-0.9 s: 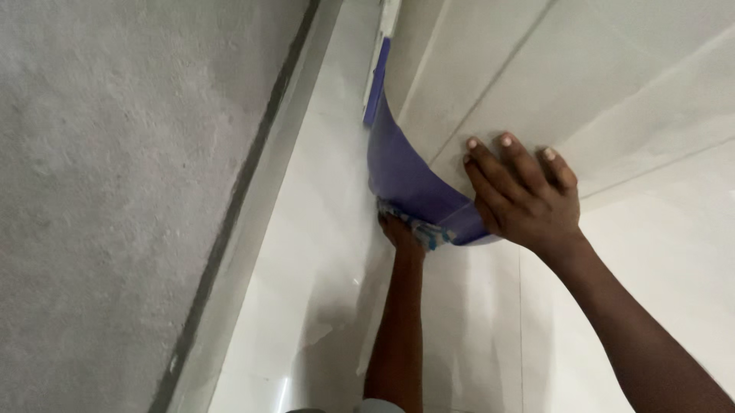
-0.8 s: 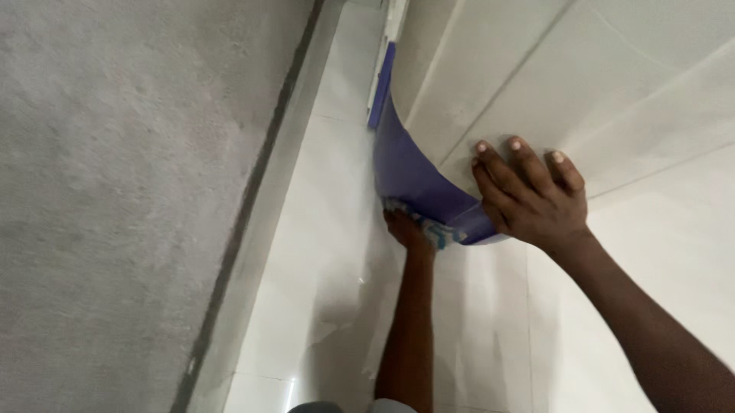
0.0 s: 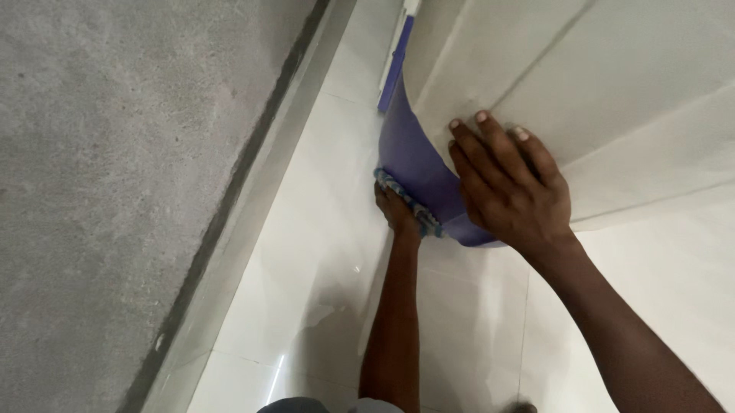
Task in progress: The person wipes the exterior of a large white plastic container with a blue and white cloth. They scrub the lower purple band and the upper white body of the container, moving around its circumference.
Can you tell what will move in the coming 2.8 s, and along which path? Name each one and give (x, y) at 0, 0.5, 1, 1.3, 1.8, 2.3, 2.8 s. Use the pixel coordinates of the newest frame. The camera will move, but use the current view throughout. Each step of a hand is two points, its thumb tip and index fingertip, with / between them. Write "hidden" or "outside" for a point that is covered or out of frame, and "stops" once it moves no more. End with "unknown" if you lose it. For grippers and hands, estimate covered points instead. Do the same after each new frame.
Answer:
blue and white cloth: (408, 202) (399, 147) (407, 162) (406, 159) (430, 98) (430, 99) (435, 104)
left hand: (385, 185)/(382, 173) (403, 146)/(388, 116) (403, 143)/(387, 120) (398, 131)/(392, 110) (439, 113)/(425, 78) (436, 117)/(416, 77) (437, 103)/(413, 59)
right hand: (468, 163)/(458, 143) (442, 178)/(435, 167) (453, 161)/(441, 149) (488, 124)/(479, 119) (470, 146)/(466, 133) (487, 157)/(473, 141) (518, 144)/(496, 124)

